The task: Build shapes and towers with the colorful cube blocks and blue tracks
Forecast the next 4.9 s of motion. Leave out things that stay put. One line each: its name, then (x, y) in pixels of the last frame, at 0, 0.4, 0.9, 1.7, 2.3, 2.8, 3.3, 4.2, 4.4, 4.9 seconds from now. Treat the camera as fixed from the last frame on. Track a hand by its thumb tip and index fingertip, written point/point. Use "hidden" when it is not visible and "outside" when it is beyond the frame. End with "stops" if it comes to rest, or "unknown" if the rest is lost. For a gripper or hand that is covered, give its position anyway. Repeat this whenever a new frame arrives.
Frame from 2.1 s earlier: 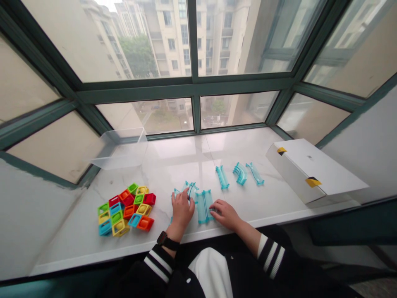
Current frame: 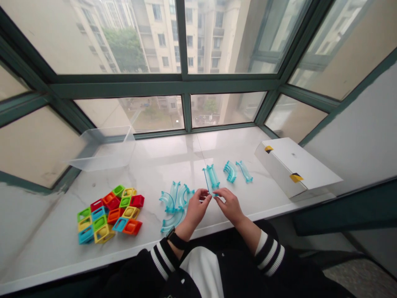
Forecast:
straight blue track: (209, 180) (214, 172) stops
straight blue track: (189, 197) (189, 197) (189, 197) (189, 197) (189, 197) (189, 197) (189, 197) (189, 197) (189, 197) (192, 208)
left hand: (211, 196)/(208, 193) (217, 192)/(216, 182) (217, 193)/(215, 182) (217, 194)/(214, 183) (217, 195)/(214, 183) (218, 195)/(214, 184) (199, 192)/(197, 184) (168, 224)/(166, 214) (170, 228)/(169, 220) (174, 232)/(177, 219)
right hand: (216, 196)/(213, 194) (222, 182)/(219, 179) (220, 182)/(216, 179) (219, 183)/(216, 180) (219, 185)/(217, 176) (221, 189)/(219, 180) (221, 192)/(220, 183) (216, 206)/(212, 201) (203, 218)/(197, 210) (202, 221)/(199, 216)

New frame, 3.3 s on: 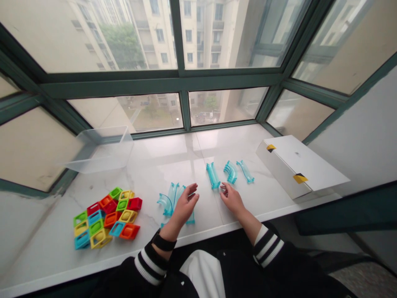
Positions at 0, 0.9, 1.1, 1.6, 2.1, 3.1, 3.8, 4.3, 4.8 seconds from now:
straight blue track: (190, 215) (190, 215) (190, 215) (191, 212) (198, 207) (200, 199) stops
curved blue track: (166, 202) (166, 202) (166, 202) (166, 202) (166, 202) (175, 205) (171, 209) (170, 205) (169, 202)
curved blue track: (170, 225) (170, 225) (171, 224) (176, 225) (180, 223) (179, 227) stops
left hand: (198, 194)/(196, 185) (167, 227)/(164, 217) (169, 231)/(168, 222) (173, 236)/(176, 222) (175, 231)/(179, 219) (168, 203)/(166, 202) (163, 203)/(162, 201) unknown
right hand: (222, 193)/(220, 184) (216, 208)/(212, 203) (203, 220)/(196, 213) (201, 223)/(199, 218) (208, 217)/(207, 213) (191, 223)/(185, 214) (189, 226)/(180, 212) (185, 227)/(179, 210) (188, 211)/(185, 197)

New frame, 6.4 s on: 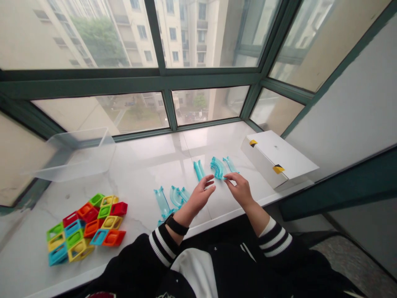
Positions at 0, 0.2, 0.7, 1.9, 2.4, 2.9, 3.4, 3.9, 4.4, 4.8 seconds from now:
wavy blue track: (162, 201) (162, 201) (162, 201) (162, 201) (162, 201) (162, 201) (162, 201) (162, 201) (155, 199) (149, 196)
left hand: (215, 186)/(213, 176) (222, 182)/(218, 170) (224, 180)/(216, 168) (225, 182)/(217, 169) (224, 182)/(217, 170) (170, 195)/(170, 190) (154, 218)/(153, 213) (163, 203)/(161, 208) (155, 200)/(156, 206) (155, 198)/(153, 201)
right hand: (226, 179)/(224, 178) (226, 175)/(224, 174) (224, 172)/(221, 171) (223, 173)/(219, 172) (223, 174)/(219, 172) (225, 180)/(223, 174) (194, 217)/(189, 206) (185, 224)/(178, 212) (184, 226)/(178, 216) (185, 223)/(178, 211)

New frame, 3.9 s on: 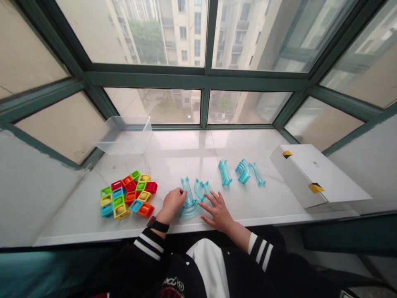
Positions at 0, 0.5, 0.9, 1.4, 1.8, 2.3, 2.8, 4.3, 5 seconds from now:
wavy blue track: (187, 190) (182, 186) (179, 182) (198, 185) (198, 188) (232, 174) (266, 170) (259, 170) (259, 170)
left hand: (186, 191)/(184, 196) (180, 187)/(180, 193) (182, 184)/(179, 188) (202, 189)/(196, 191) (204, 191)/(203, 197) (181, 190)/(181, 200) (175, 201)/(175, 204) (178, 202)/(178, 205) (185, 209)/(185, 208)
right hand: (203, 216)/(199, 203) (203, 218)/(198, 207) (204, 215)/(200, 202) (206, 201)/(205, 188) (210, 201)/(209, 187) (239, 191)/(242, 181) (265, 180)/(270, 177) (243, 199)/(243, 195) (216, 208)/(213, 202)

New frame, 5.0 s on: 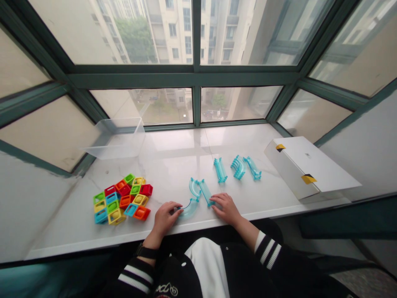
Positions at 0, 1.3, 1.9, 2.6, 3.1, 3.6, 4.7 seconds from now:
curved blue track: (189, 209) (178, 194) (189, 190) (225, 170) (244, 162) (241, 160) (240, 163)
left hand: (182, 210)/(182, 208) (175, 198)/(176, 201) (185, 193)/(186, 197) (223, 179)/(224, 176) (245, 176)/(244, 165) (242, 172)/(238, 163) (243, 176)/(238, 165)
right hand: (213, 206)/(209, 200) (214, 207)/(208, 203) (215, 205)/(211, 194) (229, 185)/(229, 180) (248, 173)/(248, 169) (245, 170)/(244, 168) (244, 172)/(242, 170)

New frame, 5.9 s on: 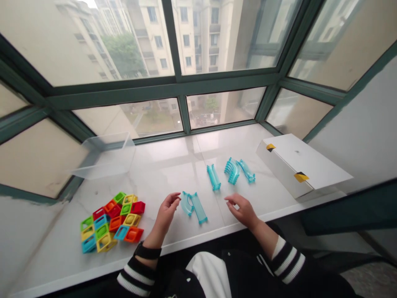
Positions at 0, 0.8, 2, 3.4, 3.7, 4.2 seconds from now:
straight blue track: (199, 209) (196, 208) (213, 173) stops
left hand: (179, 200)/(180, 194) (184, 215)/(184, 208) (186, 216)/(188, 215) stops
right hand: (228, 203)/(224, 200) (206, 220)/(202, 217) (220, 182)/(216, 181) stops

